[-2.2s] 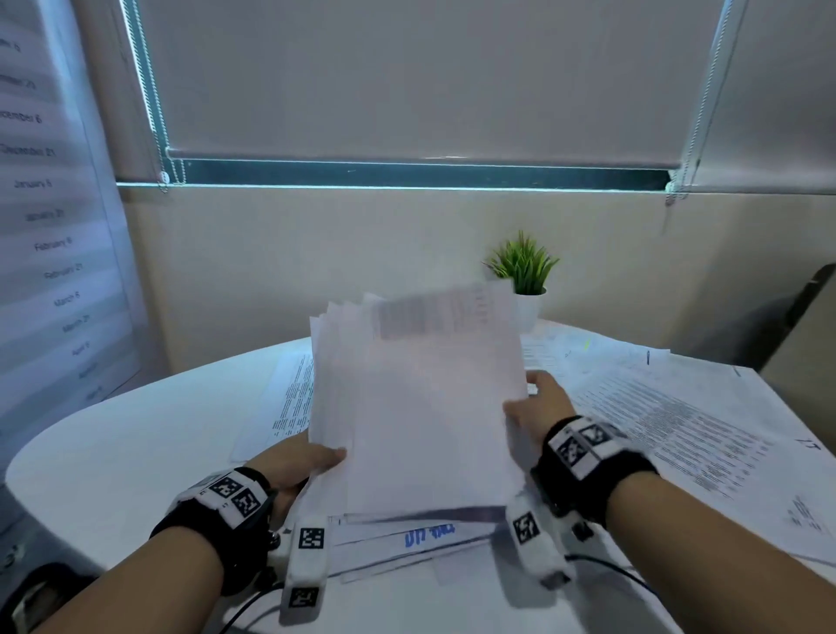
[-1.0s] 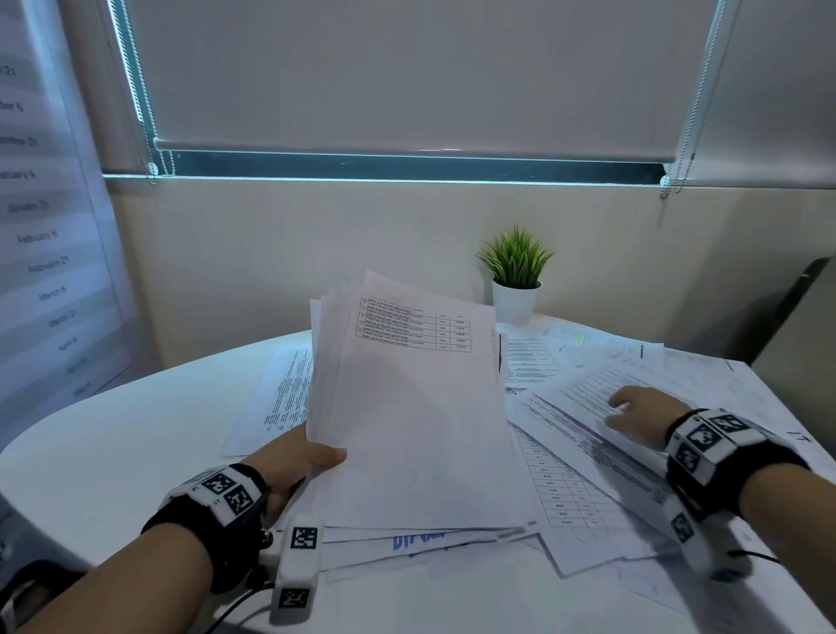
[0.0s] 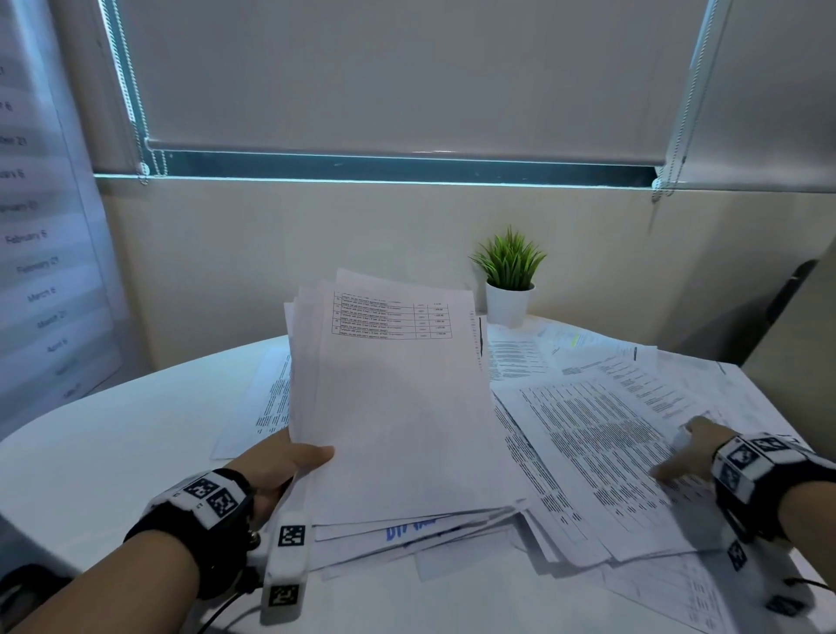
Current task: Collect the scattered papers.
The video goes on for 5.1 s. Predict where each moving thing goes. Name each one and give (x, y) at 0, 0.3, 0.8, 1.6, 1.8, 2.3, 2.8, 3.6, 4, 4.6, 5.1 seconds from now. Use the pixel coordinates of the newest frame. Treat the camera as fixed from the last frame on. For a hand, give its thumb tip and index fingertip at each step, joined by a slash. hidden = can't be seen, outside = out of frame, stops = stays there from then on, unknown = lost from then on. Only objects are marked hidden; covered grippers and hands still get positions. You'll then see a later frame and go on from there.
thick stack of papers: (396, 418) (396, 418) (396, 419) (398, 419) (398, 420) (398, 421) (383, 432) (391, 419) stops
printed sheets with blue handwriting: (601, 451) (590, 438) (554, 442) (563, 442) (565, 443) (623, 198) (433, 352) (407, 366) (406, 376) stops
right hand: (646, 489)/(688, 442) (647, 432)/(661, 435) (580, 470)/(607, 450) unknown

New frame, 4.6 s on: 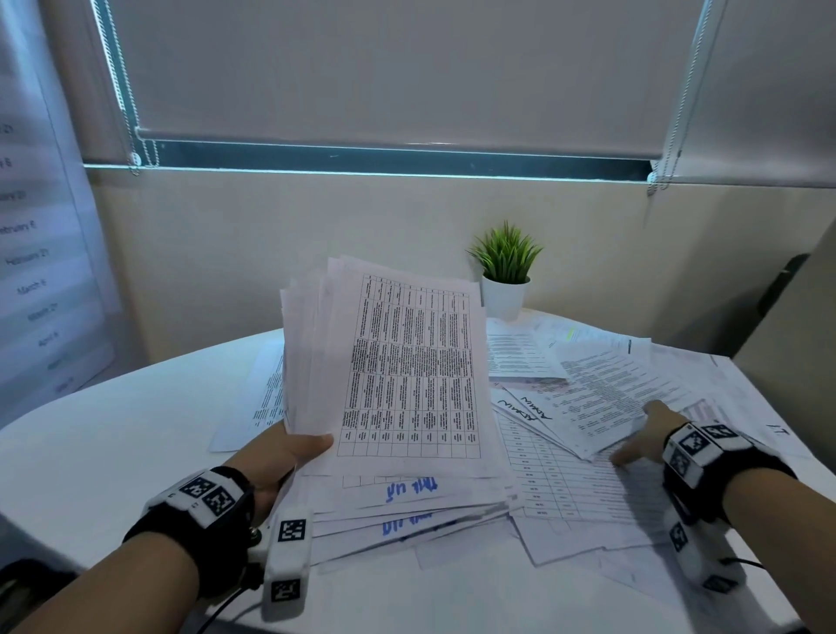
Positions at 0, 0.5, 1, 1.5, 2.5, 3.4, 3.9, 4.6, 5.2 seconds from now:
sheets with long ruled table: (575, 484) (573, 471) (673, 474) (694, 231) (424, 365) (409, 374) stops
printed sheets labeled ADMIN: (601, 399) (601, 399) (601, 399) (601, 399) (601, 399) (601, 399) (582, 406) (557, 397) (552, 421)
left hand: (332, 445)/(341, 430) (333, 444)/(340, 430) (332, 447)/(342, 432) (332, 445)/(342, 430) (348, 435)/(353, 424) (335, 440)/(345, 421) stops
right hand: (609, 464)/(651, 415) (626, 460)/(637, 442) (701, 359)/(699, 366) (782, 231)/(776, 208) (475, 403)/(500, 370) (495, 422)/(498, 417) (532, 462)/(571, 461) (581, 391)/(587, 408) (565, 423)/(575, 425)

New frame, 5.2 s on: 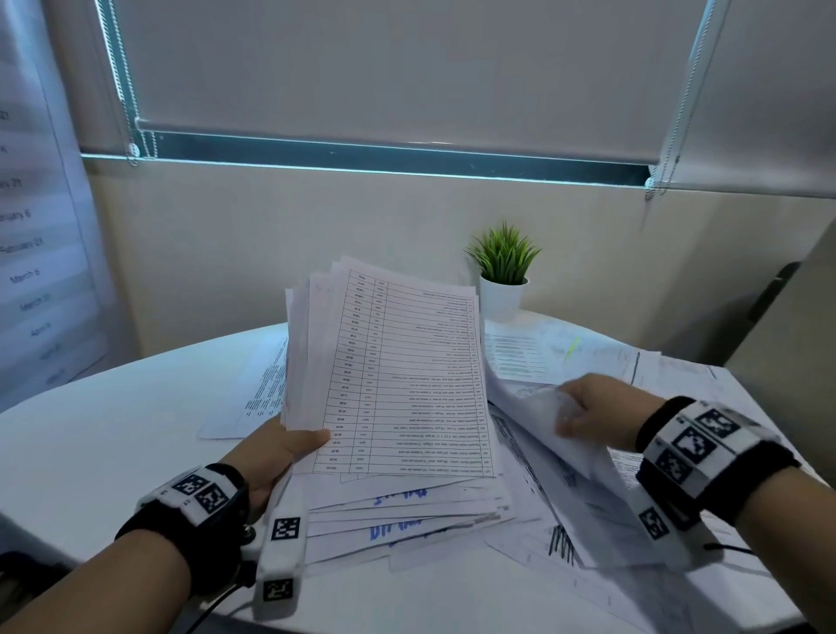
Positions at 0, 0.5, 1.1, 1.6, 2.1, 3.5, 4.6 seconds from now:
thick stack of papers: (392, 412) (380, 413) (386, 433) (388, 416) (390, 412) (517, 447) (520, 452)
sheets with long ruled table: (405, 375) (387, 370) hidden hidden hidden hidden hidden
printed sheets labeled ADMIN: (549, 418) (464, 433) (337, 370) (356, 365) (382, 361) (522, 414) (522, 423)
sheets with dense text table: (255, 388) (255, 388) (255, 388) (255, 388) (255, 388) (292, 375) (272, 419)
left hand: (331, 435)/(339, 415) (331, 436)/(338, 416) (328, 449)/(342, 432) (331, 447)/(343, 426) (343, 435)/(346, 417) (316, 415)/(306, 406) (241, 436)/(205, 428)
right hand: (560, 423)/(569, 425) (504, 276)/(502, 285) (373, 311)/(392, 309) (461, 378)/(489, 355) (456, 394)/(485, 353) (564, 447)/(566, 451) (568, 455)/(572, 462)

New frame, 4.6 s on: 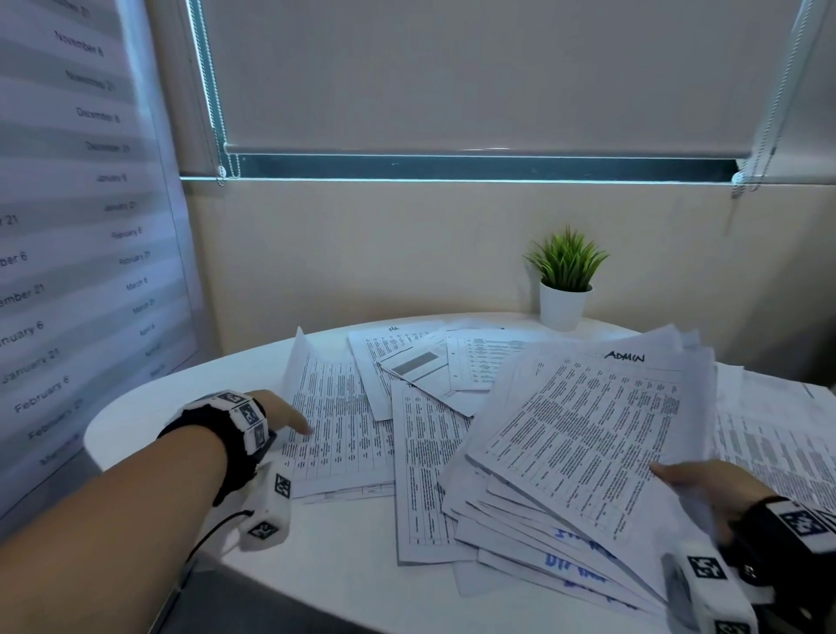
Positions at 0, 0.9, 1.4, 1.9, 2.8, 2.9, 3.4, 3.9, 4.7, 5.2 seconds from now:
thick stack of papers: (585, 468) (586, 468) (584, 468) (585, 472) (585, 478) (592, 478) (598, 456) (582, 466) (582, 457) (581, 452)
sheets with dense text table: (337, 418) (331, 383) (284, 337) (272, 284) (572, 387) (583, 408) (596, 422) (586, 432) (587, 424) (587, 418)
forms with dark gray bar: (428, 366) (428, 366) (428, 366) (428, 366) (428, 366) (428, 366) (428, 366) (428, 366) (430, 334) (432, 316)
left hand: (310, 433)/(279, 424) (288, 382)/(285, 372) (250, 275)/(245, 270) (216, 209)/(214, 195) (490, 393)/(485, 389) (502, 402)/(493, 401) (545, 426)/(516, 418) (439, 381)/(415, 380) unknown

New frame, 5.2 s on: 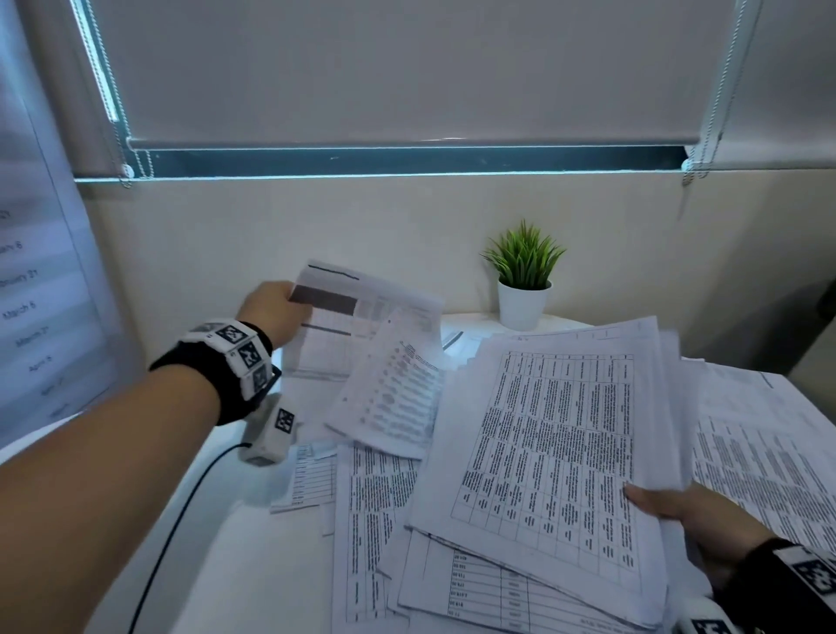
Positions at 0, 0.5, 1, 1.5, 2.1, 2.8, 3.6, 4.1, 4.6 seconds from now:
thick stack of papers: (546, 477) (550, 492) (543, 487) (551, 501) (545, 497) (554, 494) (550, 488) stops
sheets with dense text table: (549, 451) (550, 455) (547, 443) (589, 510) hidden hidden hidden hidden hidden
forms with dark gray bar: (359, 340) (270, 253) (331, 173) (536, 421) (521, 475) (551, 490) (545, 481) stops
sheets with dense text table: hidden (378, 436) (378, 436) (378, 436) (378, 436) (381, 411) (331, 502) (333, 500) (234, 473)
left hand: (305, 311)/(309, 313) (196, 175)/(177, 198) (215, 159)/(214, 170) (429, 409)/(422, 382) (433, 405)/(416, 421) (411, 437)/(412, 426) (330, 471)/(309, 400) (325, 446)/(305, 431) (161, 428)/(154, 426)
right hand: (612, 513)/(608, 501) (636, 496)/(629, 507) (624, 497)/(631, 509) (615, 498)/(622, 511) (618, 506)/(613, 495) (605, 492)/(611, 496) (623, 499)/(619, 505) stops

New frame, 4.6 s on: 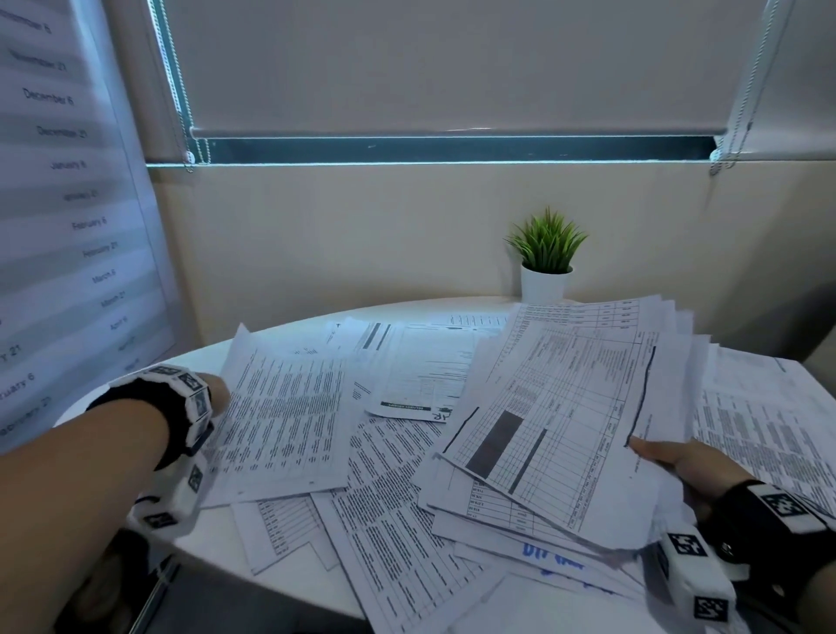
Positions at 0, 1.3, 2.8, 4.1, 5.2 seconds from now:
thick stack of papers: (564, 442) (562, 440) (569, 439) (567, 438) (583, 441)
sheets with dense text table: (285, 418) (327, 165) (593, 422) (590, 421) (693, 380)
printed sheet labeled TASK LIST: (392, 523) (392, 523) (392, 523) (347, 337) (570, 419)
left hand: (226, 376)/(218, 376) (321, 161)/(321, 144) (439, 373)/(422, 365) (295, 317)/(298, 320) (506, 382)/(484, 364)
right hand: (626, 452)/(621, 456) (623, 450)/(621, 459) (616, 439)/(632, 455) (625, 445)/(625, 461) (642, 406)/(628, 443)

